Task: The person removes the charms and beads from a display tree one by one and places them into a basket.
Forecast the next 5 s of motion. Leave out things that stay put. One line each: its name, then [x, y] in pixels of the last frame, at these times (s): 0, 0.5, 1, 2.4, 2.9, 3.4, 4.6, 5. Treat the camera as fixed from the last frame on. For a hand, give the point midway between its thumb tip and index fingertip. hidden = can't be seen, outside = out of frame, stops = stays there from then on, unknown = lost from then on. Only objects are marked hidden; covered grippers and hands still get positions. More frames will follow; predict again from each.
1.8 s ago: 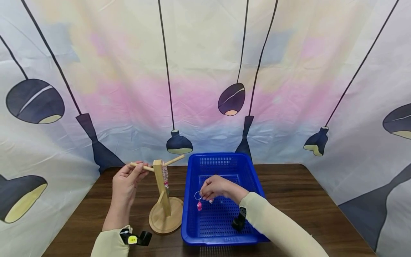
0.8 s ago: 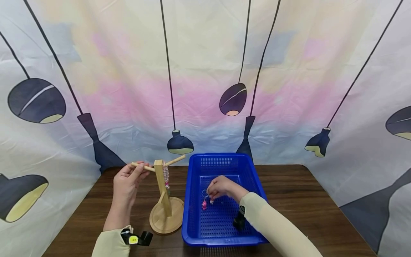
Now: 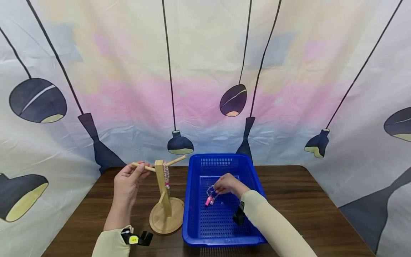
right hand: [208, 189] [210, 190] [212, 192] [211, 193] [211, 194] [210, 188] [202, 177] [197, 170]

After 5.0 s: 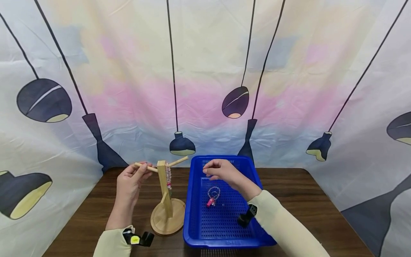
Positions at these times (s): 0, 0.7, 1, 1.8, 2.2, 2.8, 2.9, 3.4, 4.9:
right hand: [199, 171] [186, 159] [184, 158] [181, 158] [179, 161] [178, 167] [177, 169] [169, 178] [152, 184]

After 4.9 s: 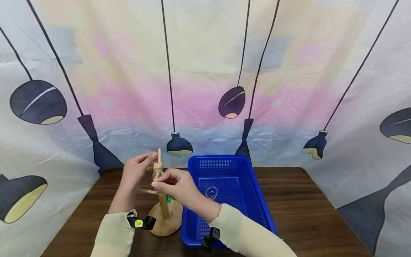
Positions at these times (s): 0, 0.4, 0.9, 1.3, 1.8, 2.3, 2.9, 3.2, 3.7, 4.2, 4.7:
left hand: [150, 153] [132, 155] [134, 177] [141, 183] [143, 184] stops
right hand: [149, 185] [149, 185] [150, 186] [149, 185] [148, 185] [149, 184] [160, 172] [161, 172] [159, 174] [157, 174] [155, 174]

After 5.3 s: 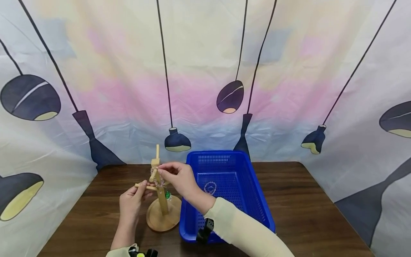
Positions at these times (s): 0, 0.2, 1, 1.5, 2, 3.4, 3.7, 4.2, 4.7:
pink beaded bracelet: [157, 178] [158, 178] [155, 178] [153, 181] [152, 185] [166, 193] [177, 191] [189, 188] [197, 190]
right hand: [152, 170] [151, 170] [151, 172] [150, 174] [149, 177] [162, 185] [172, 184] [183, 182] [192, 183]

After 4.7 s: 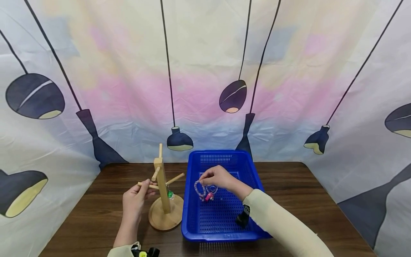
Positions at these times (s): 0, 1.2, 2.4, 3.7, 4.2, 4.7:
pink beaded bracelet: [200, 190] [204, 197] [207, 195] stops
right hand: [194, 183] [199, 192] [206, 188] stops

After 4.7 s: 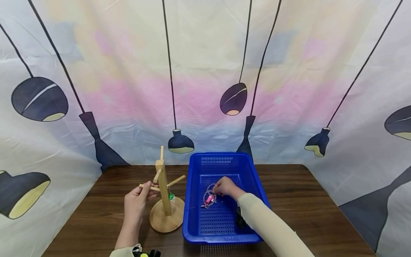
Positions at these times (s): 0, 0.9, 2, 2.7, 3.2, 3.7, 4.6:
left hand: [147, 182] [147, 182] [146, 182] [147, 182] [150, 180] [152, 179] [158, 176]
right hand: [208, 193] [197, 182] [177, 178] [177, 181] [175, 186] [171, 194] [159, 200]

